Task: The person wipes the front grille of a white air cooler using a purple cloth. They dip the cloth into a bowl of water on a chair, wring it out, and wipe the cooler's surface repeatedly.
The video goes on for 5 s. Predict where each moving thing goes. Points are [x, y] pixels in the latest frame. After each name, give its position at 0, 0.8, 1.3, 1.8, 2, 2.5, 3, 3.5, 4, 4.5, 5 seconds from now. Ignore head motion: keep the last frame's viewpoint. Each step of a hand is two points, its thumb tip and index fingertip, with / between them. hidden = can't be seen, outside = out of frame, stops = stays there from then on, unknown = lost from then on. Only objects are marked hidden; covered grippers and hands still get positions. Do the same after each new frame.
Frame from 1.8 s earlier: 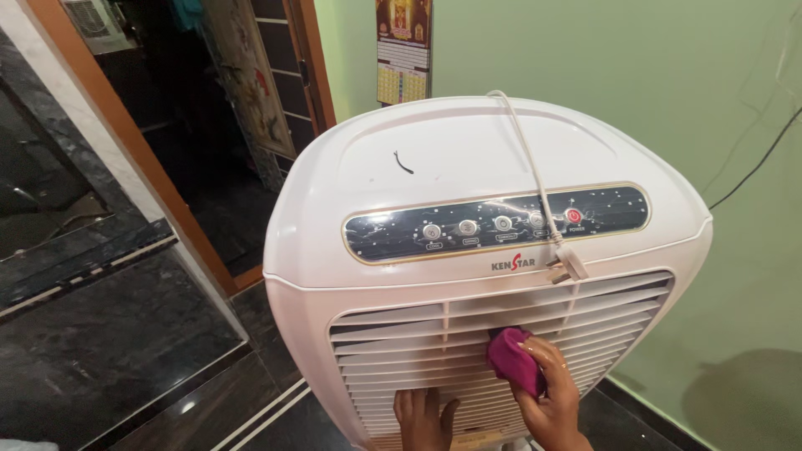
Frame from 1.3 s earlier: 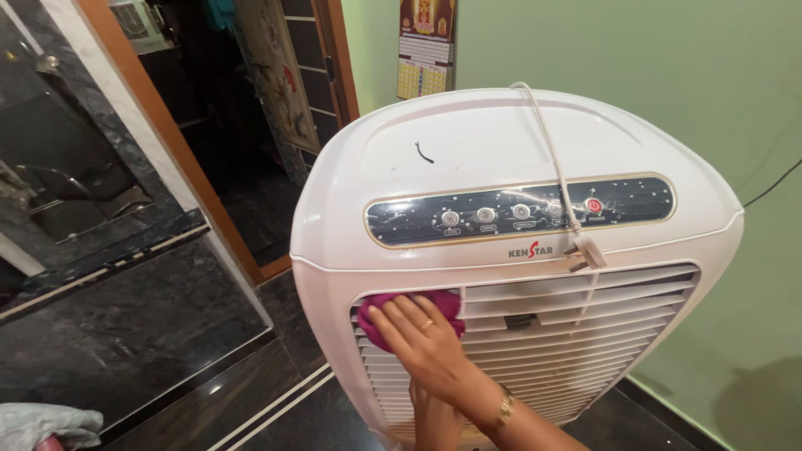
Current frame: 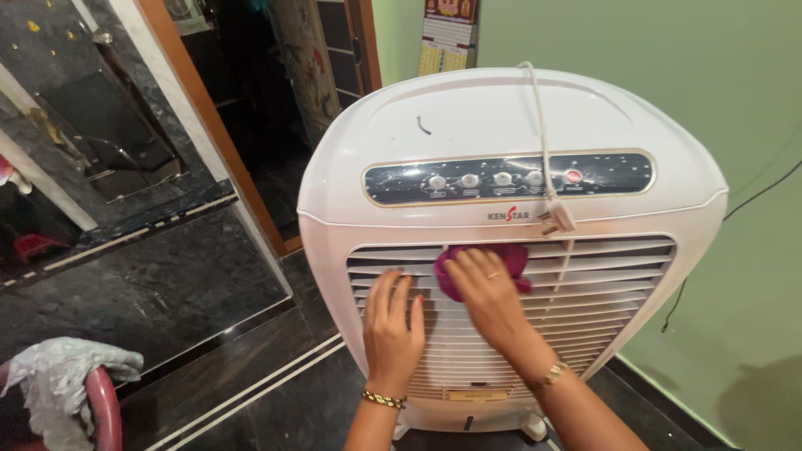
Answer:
purple cloth: [481, 269] [522, 272] [586, 276] [567, 276] [620, 279] [644, 296] [407, 315] [360, 312] [429, 310] [439, 314] [372, 310]
left hand: [417, 299]/[407, 279] [464, 294]/[453, 272] [469, 281]/[458, 261] [462, 297]/[448, 279] [468, 299]/[454, 283] [480, 320]/[471, 298] [400, 334]/[371, 308] [392, 330]/[381, 313] [398, 332]/[375, 310] [398, 331]/[377, 311] [392, 334]/[377, 309]
right hand: [470, 283]/[452, 258] [524, 274]/[519, 261] [585, 271]/[591, 262] [567, 275]/[568, 267] [624, 278]/[624, 273] [647, 303]/[658, 290] [410, 323]/[398, 310] [346, 323]/[336, 307] [417, 324]/[407, 303] [426, 308]/[420, 303] [370, 300]/[364, 291]

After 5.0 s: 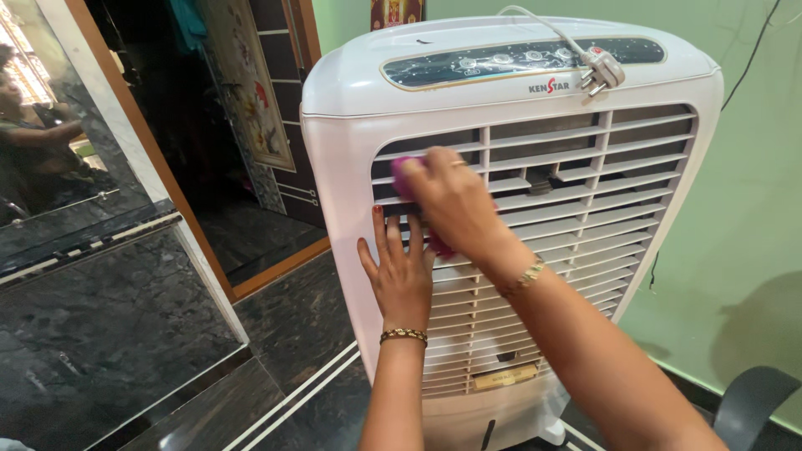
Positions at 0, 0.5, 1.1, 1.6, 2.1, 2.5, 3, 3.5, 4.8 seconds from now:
purple cloth: [420, 194] [391, 178] [492, 171] [558, 166] [510, 169] [534, 163] [607, 157] [556, 166] [672, 172]
left hand: [432, 251]/[413, 219] [430, 246]/[413, 218] [432, 247]/[412, 214] [444, 254]/[413, 215] [503, 229]/[480, 189] [500, 227]/[480, 191] [498, 224]/[493, 186] [495, 224]/[489, 187] [535, 225]/[546, 180]
right hand: [416, 185]/[410, 168] [405, 204]/[383, 170] [469, 175]/[470, 156] [562, 165]/[557, 142] [513, 184]/[503, 156] [537, 176]/[530, 154] [589, 159]/[590, 153] [566, 178]/[555, 158] [676, 165]/[688, 143]

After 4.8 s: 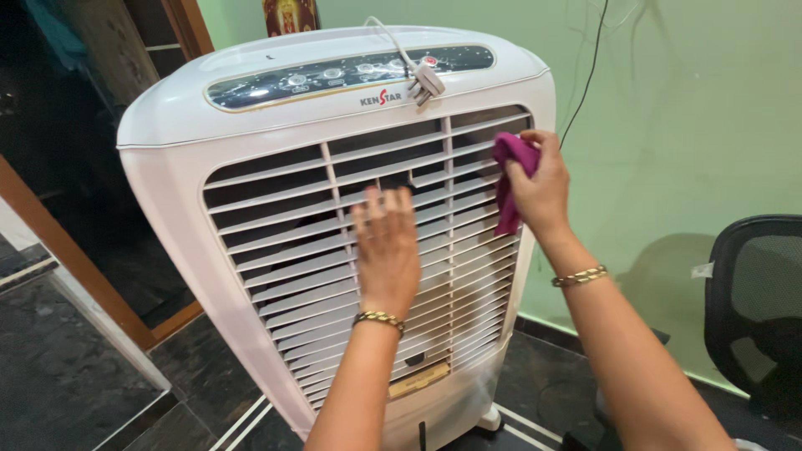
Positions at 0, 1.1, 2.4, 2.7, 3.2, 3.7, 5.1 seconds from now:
purple cloth: [514, 169] [520, 139] [537, 143] [539, 147] [517, 179] [397, 215] [325, 213]
left hand: [401, 232]/[401, 188] [447, 224]/[431, 189] [441, 219]/[428, 184] [443, 221]/[430, 186] [441, 217]/[431, 188] [345, 269]/[298, 238] [272, 291]/[260, 253]
right hand: [516, 163]/[522, 142] [519, 158]/[509, 137] [528, 154]/[520, 129] [529, 151]/[525, 128] [526, 177]/[516, 162] [414, 229]/[389, 209] [324, 228]/[316, 203]

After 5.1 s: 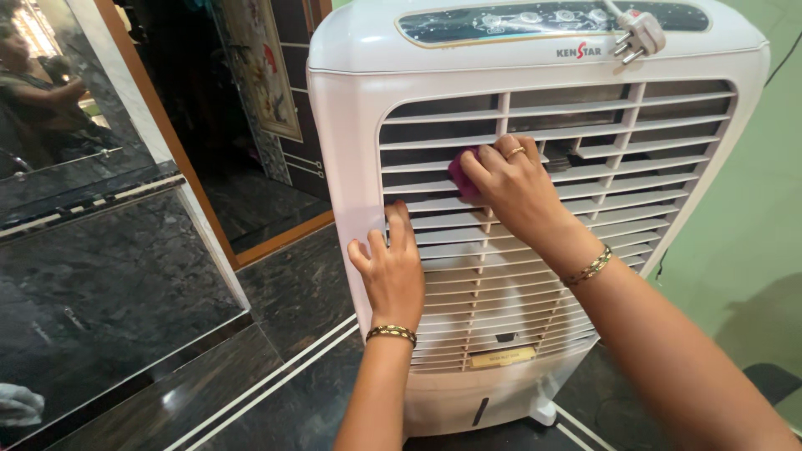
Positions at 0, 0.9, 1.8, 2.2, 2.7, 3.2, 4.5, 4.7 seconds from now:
purple cloth: [474, 174] [406, 181] [506, 176] [567, 169] [520, 172] [527, 170] [535, 171] [543, 175]
left hand: [398, 244]/[394, 205] [405, 250]/[399, 213] [402, 249]/[394, 207] [402, 251]/[394, 207] [404, 255]/[396, 209] [407, 259]/[399, 215] [506, 225]/[501, 186] [507, 227]/[495, 189]
right hand: [468, 190]/[468, 162] [410, 197]/[393, 167] [492, 172]/[490, 165] [572, 170]/[584, 134] [510, 197]/[510, 161] [523, 178]/[515, 169] [540, 179]/[529, 157] [547, 186]/[535, 162]

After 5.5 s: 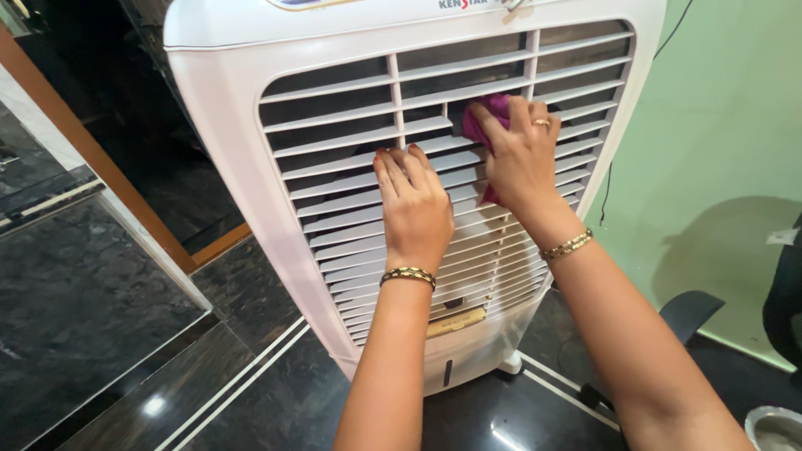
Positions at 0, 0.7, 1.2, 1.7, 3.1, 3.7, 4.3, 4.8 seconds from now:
purple cloth: [490, 124] [504, 111] [542, 156] [518, 115] [520, 111] [470, 135] [486, 142] [471, 139]
right hand: [492, 147]/[474, 106] [516, 116]/[509, 108] [541, 149]/[531, 132] [520, 131]/[510, 104] [525, 119]/[521, 111] [478, 146]/[474, 130] [488, 153]/[476, 115] [476, 149]/[475, 125]

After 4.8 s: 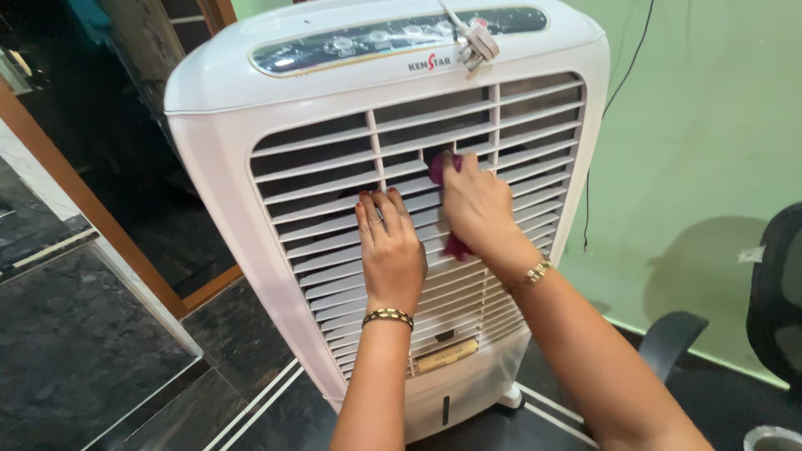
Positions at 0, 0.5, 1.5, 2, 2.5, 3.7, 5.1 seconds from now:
purple cloth: [447, 178] [441, 168] [441, 177] [437, 175] [437, 174] [504, 153] [566, 132]
left hand: [404, 227]/[386, 190] [406, 229]/[387, 191] [398, 225]/[384, 188] [397, 227]/[381, 188] [395, 224]/[380, 186] [393, 223]/[376, 185] [478, 225]/[459, 177]
right hand: [453, 187]/[451, 166] [425, 175]/[421, 152] [442, 188]/[436, 170] [445, 199]/[440, 170] [450, 187]/[450, 149] [508, 165]/[520, 123] [576, 137]/[570, 125]

